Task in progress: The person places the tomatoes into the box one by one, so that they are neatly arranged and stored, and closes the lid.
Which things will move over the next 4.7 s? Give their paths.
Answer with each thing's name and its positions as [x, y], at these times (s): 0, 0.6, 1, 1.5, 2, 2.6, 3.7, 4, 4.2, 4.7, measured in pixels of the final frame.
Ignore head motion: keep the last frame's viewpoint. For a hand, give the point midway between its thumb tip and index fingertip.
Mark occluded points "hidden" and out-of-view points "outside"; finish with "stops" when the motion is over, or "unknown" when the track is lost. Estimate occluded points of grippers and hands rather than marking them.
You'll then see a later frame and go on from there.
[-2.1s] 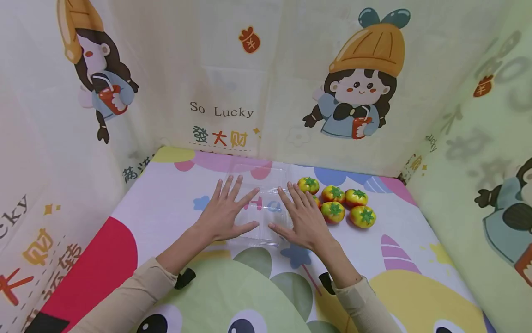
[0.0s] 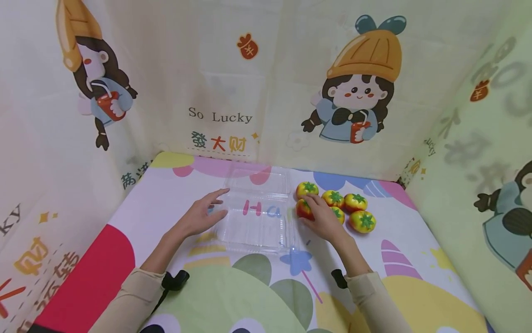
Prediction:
red and yellow tomato: [305, 208] [305, 209] [305, 208] [304, 205] [308, 202] [302, 197] [275, 193] [269, 194] [266, 195] [256, 198]
right hand: [301, 210] [302, 211] [302, 212] [302, 210] [306, 206] [300, 201] [272, 198] [266, 198] [262, 198] [252, 201]

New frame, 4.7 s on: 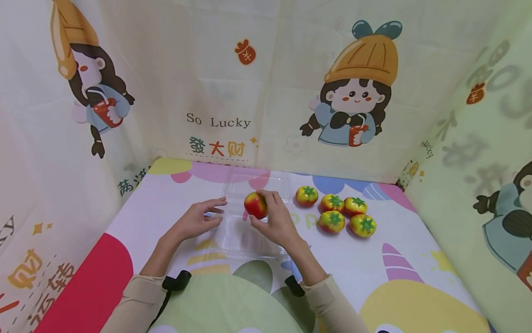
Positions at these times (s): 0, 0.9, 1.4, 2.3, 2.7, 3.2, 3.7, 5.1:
red and yellow tomato: [256, 204] [243, 212] [239, 213] [235, 215] stops
right hand: [252, 207] [238, 213] [235, 213] [239, 211] [246, 212] [255, 215] [266, 218] [300, 216]

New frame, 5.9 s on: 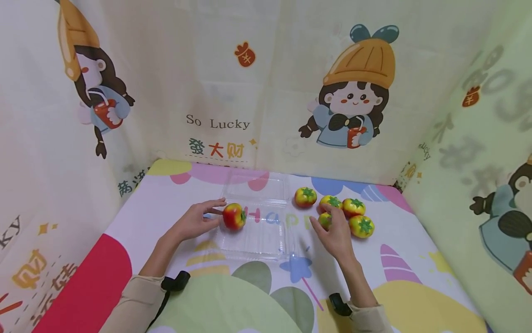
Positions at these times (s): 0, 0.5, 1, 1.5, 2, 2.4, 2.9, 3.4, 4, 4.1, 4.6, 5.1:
red and yellow tomato: [328, 222] [328, 222] [329, 222] [331, 221] [331, 222] [331, 221] [329, 217] [323, 214] [313, 212] [311, 212] [300, 211] [286, 214]
right hand: [318, 215] [325, 214] [327, 217] [328, 221] [330, 222] [330, 222] [329, 218] [322, 215] [312, 213] [311, 212] [297, 213] [283, 216]

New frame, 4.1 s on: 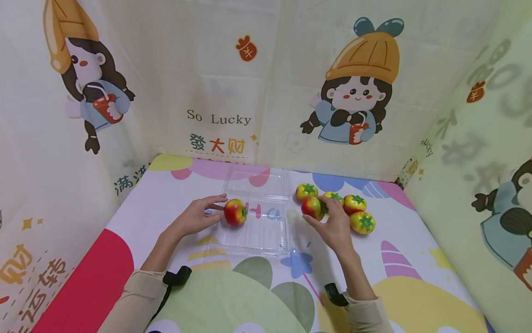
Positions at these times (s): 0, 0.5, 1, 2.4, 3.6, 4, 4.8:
red and yellow tomato: [313, 208] [301, 207] [287, 210] [259, 223] [241, 232] [235, 233] [232, 234]
right hand: [312, 209] [299, 209] [284, 212] [253, 225] [235, 233] [231, 235] [249, 229]

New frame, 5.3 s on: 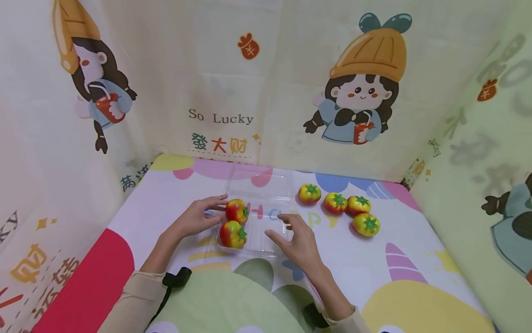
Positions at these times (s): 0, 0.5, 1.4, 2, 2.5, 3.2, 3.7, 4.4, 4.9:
right hand: [272, 228] [291, 226] [316, 224] [330, 221] [339, 218] [349, 217] [356, 217] [361, 219] [363, 222]

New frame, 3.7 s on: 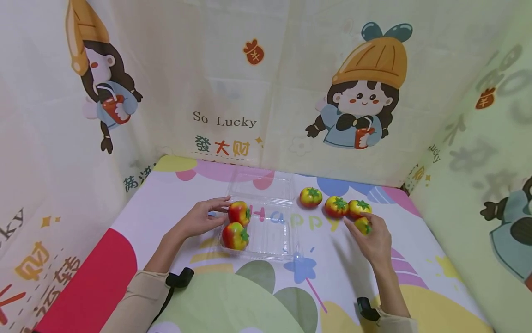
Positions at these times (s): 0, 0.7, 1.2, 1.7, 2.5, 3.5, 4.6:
red and yellow tomato: [364, 227] [365, 226] [366, 227] [367, 228] [368, 229] [355, 219] [330, 213]
right hand: [357, 221] [362, 223] [364, 226] [367, 229] [369, 230] [356, 218] [331, 213]

